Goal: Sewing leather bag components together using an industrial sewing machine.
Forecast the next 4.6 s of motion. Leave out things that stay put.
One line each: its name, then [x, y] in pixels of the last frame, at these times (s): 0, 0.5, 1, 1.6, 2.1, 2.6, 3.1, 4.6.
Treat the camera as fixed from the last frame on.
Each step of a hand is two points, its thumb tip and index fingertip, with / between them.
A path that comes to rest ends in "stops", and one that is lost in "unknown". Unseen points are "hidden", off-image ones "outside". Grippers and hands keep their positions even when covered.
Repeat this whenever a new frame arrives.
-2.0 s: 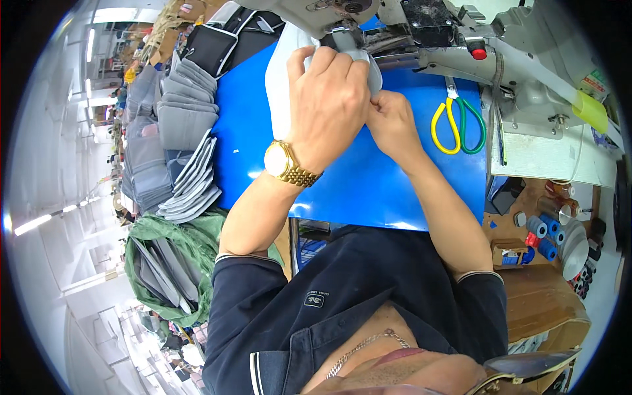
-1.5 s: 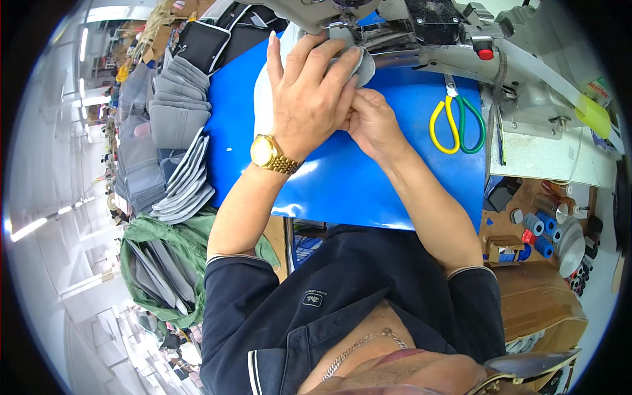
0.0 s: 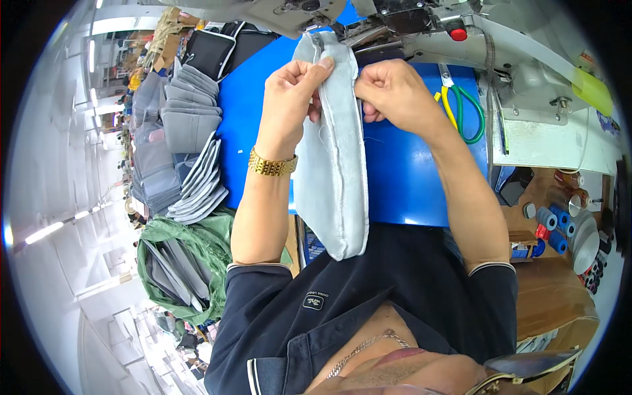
light gray fabric pouch: [332, 148] [349, 151] [349, 147] [356, 140] [349, 125] [354, 124] [335, 114] [291, 70]
left hand: [330, 62]/[320, 80] [328, 56]/[325, 79] [333, 48]/[326, 65] [330, 41]/[324, 50] [333, 44]/[321, 36] [332, 42]/[319, 35] [347, 99]/[340, 80] [366, 90]/[335, 47]
right hand: [355, 89]/[371, 104] [361, 81]/[369, 96] [362, 78]/[366, 92] [363, 90]/[383, 112] [371, 72]/[380, 89] [421, 58]/[421, 52] [369, 83]/[364, 69] unknown

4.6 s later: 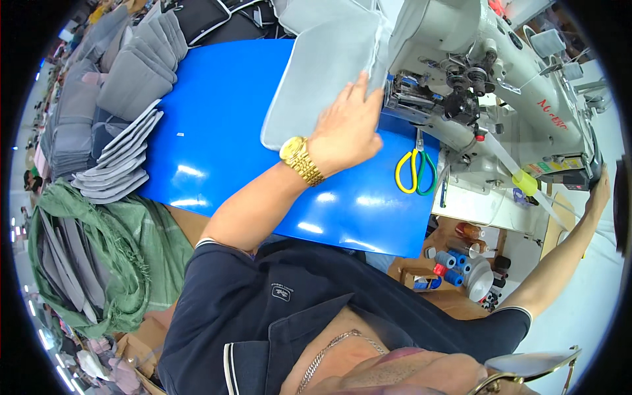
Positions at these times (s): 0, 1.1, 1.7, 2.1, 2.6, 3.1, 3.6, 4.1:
light gray fabric pouch: [324, 81] [295, 67] [257, 124] [254, 126] outside [314, 12] hidden hidden
left hand: [380, 132]/[376, 87] [278, 115]/[292, 93] [209, 153]/[217, 149] [202, 154]/[206, 138] outside [309, 158]/[306, 138] [311, 161]/[309, 143] [300, 150]/[299, 141]
right hand: [598, 167]/[592, 166] [557, 208]/[558, 198] [386, 200]/[385, 194] [384, 199]/[385, 192] [386, 199]/[387, 196] [379, 201]/[380, 196] [408, 246]/[412, 238] [465, 334]/[460, 333]

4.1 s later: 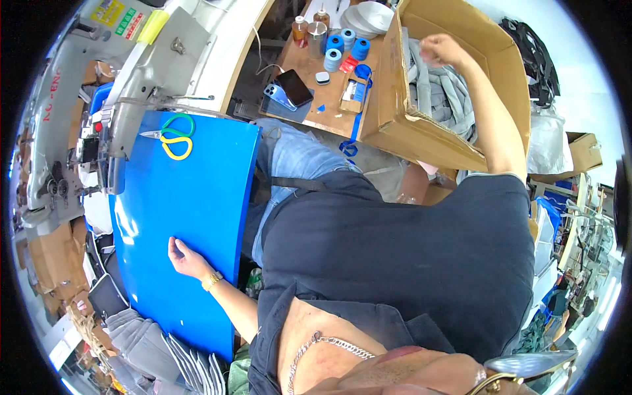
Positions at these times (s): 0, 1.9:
left hand: [176, 240]/[173, 238] [154, 312]/[146, 312]

